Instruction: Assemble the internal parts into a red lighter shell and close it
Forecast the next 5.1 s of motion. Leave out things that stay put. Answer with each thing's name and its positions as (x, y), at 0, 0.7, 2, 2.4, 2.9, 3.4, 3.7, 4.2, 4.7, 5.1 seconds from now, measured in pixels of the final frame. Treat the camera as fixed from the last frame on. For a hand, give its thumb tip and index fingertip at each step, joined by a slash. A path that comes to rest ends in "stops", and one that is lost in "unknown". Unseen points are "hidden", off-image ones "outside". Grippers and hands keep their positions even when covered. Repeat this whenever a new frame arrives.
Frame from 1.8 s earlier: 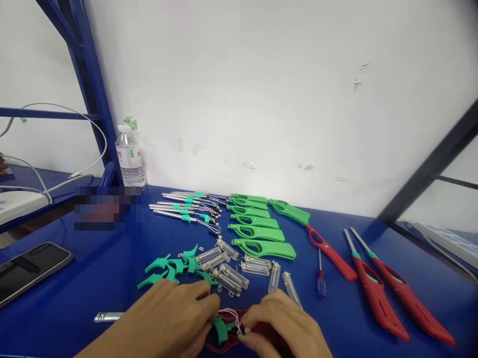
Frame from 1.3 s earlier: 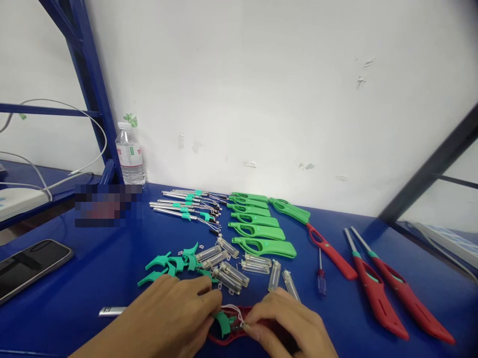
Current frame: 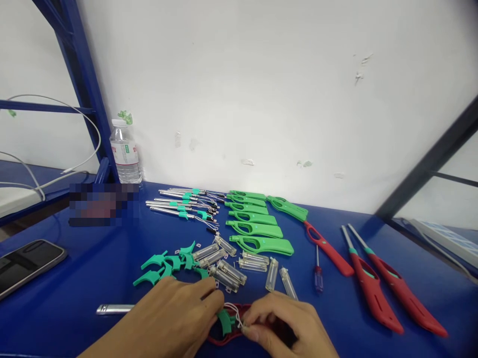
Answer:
metal nozzle tube with igniter wires: (114, 309) (118, 307) (124, 299) (123, 301) (120, 305) (120, 305) (119, 305) (121, 303) (122, 304) (125, 300)
left hand: (193, 317)/(205, 338) (193, 315)/(209, 333) (179, 315)/(216, 319) (179, 311)/(217, 316) (197, 313)/(216, 326) (211, 328)/(218, 326) (212, 324)/(217, 323) (210, 321)/(217, 318) (208, 324)/(213, 326) (211, 321)/(214, 322)

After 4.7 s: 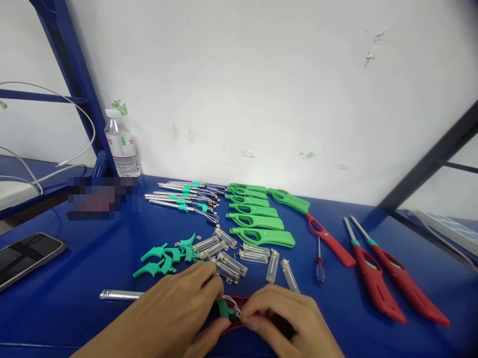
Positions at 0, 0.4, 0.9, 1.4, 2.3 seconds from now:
left hand: (209, 314)/(213, 315) (211, 311)/(215, 312) (212, 306)/(217, 309) (211, 313)/(218, 308) (211, 316)/(221, 304)
right hand: (242, 314)/(235, 324) (241, 315)/(235, 315) (242, 318)/(235, 323) (253, 299)/(239, 297) (248, 302)/(234, 303)

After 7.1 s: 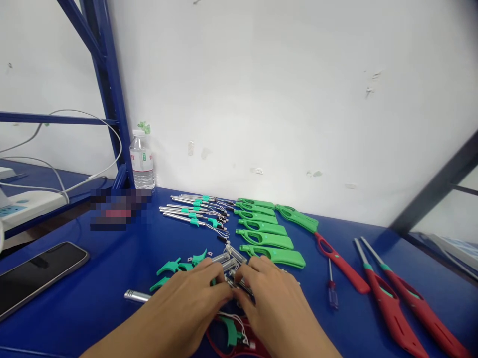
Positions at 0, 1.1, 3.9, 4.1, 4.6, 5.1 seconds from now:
clear gas canister: (235, 283) (256, 267) (261, 263) (288, 260) (256, 288) (257, 287)
left hand: (212, 293)/(227, 306) (221, 271)/(233, 282) (229, 260)/(226, 242) (209, 289)/(210, 282) (191, 305)/(206, 319) (212, 308)/(220, 339)
right hand: (239, 286)/(237, 288) (257, 270)/(257, 274) (254, 277)/(250, 272) (274, 255)/(273, 277) (262, 319)/(255, 309) (258, 308)/(256, 307)

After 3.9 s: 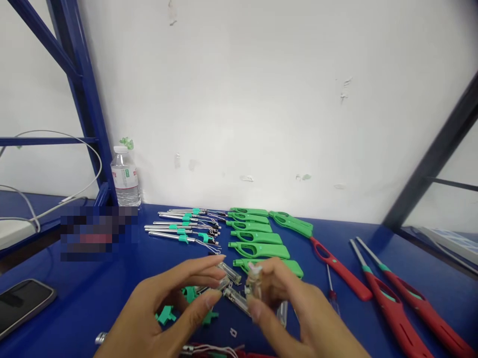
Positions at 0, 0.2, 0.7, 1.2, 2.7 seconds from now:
red lighter shell with green trigger: (245, 354) (245, 354) outside outside outside
clear gas canister: (254, 282) (284, 275) (253, 310) (254, 309) (250, 302)
left hand: (217, 284)/(215, 261) (198, 320)/(200, 310) (179, 342)/(196, 357) (204, 342)/outside (202, 339)/outside
right hand: (247, 301)/(242, 295) (268, 270)/(268, 297) (262, 348)/(253, 337) (256, 335)/(254, 334) (234, 319)/(241, 325)

